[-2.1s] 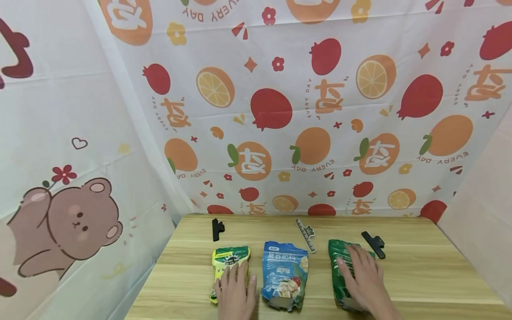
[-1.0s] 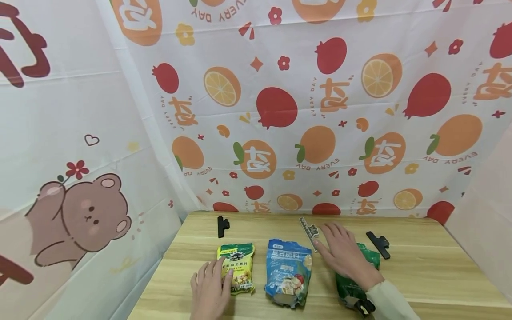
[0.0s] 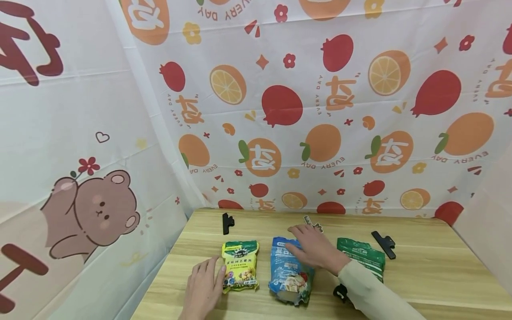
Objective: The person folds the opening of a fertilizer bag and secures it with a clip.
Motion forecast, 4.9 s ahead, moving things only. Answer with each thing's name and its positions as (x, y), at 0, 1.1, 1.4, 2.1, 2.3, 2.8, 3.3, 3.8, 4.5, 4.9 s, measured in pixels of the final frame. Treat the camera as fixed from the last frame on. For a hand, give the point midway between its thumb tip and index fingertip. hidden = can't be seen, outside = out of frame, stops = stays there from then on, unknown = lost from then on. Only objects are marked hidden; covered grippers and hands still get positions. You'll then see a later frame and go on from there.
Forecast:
left hand: (207, 262) (211, 255) (212, 256) (213, 256) (213, 256) (214, 257) (213, 256) (214, 254) (217, 250) (218, 249)
right hand: (273, 239) (249, 246) (247, 246) (238, 251) (236, 252) (233, 255) (234, 254) (235, 251) (237, 244) (238, 242)

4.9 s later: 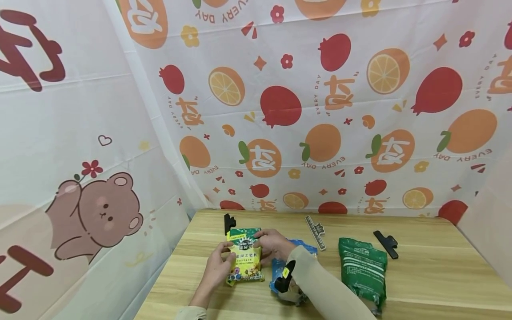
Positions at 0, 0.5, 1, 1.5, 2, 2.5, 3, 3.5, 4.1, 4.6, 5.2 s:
yellow and green fertilizer bag: (245, 257) (244, 254) (245, 250) stops
left hand: (219, 250) (219, 249) (220, 248) (221, 246) (222, 246) (226, 247) (229, 245) (228, 243) stops

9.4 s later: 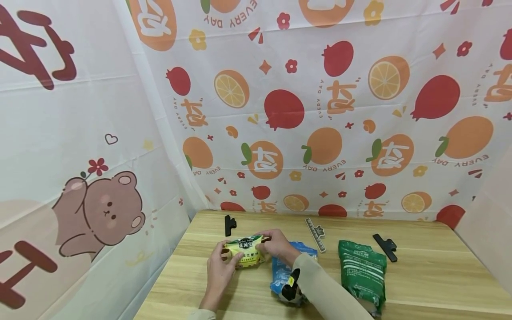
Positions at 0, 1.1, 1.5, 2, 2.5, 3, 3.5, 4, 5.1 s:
yellow and green fertilizer bag: (246, 251) (243, 258) (240, 260) (237, 265) stops
left hand: (223, 249) (227, 248) (224, 251) (221, 257) (221, 258) (222, 261) (222, 260) (221, 258) (218, 259)
right hand: (240, 243) (239, 250) (235, 251) (233, 230) (229, 224) (224, 226) (222, 227) (216, 242) (221, 260)

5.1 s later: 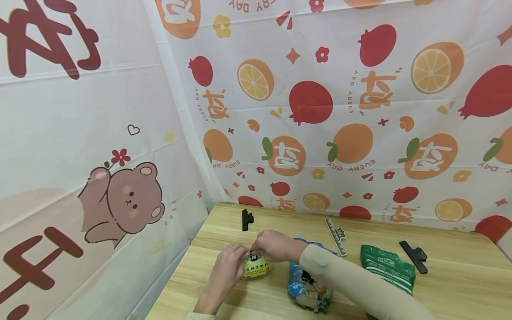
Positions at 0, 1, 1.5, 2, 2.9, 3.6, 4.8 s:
left hand: (234, 256) (229, 261) (222, 263) (224, 263) (225, 264) (243, 261) (245, 262)
right hand: (238, 257) (243, 258) (250, 254) (251, 255) (253, 255) (250, 230) (241, 213)

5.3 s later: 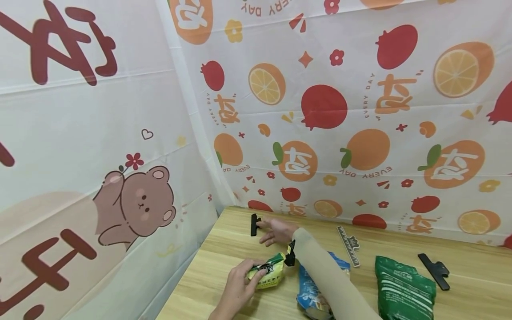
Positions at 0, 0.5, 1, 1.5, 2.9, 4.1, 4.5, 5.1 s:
small black bag clip: (255, 224) (258, 224) (268, 218) (272, 221) (277, 235) (258, 257) (261, 260) (264, 262)
left hand: (253, 270) (254, 270) (253, 271) (252, 270) (248, 268) (238, 266) (232, 269) (230, 267)
right hand: (246, 222) (248, 223) (256, 217) (260, 219) (262, 232) (246, 254) (249, 259) (250, 262)

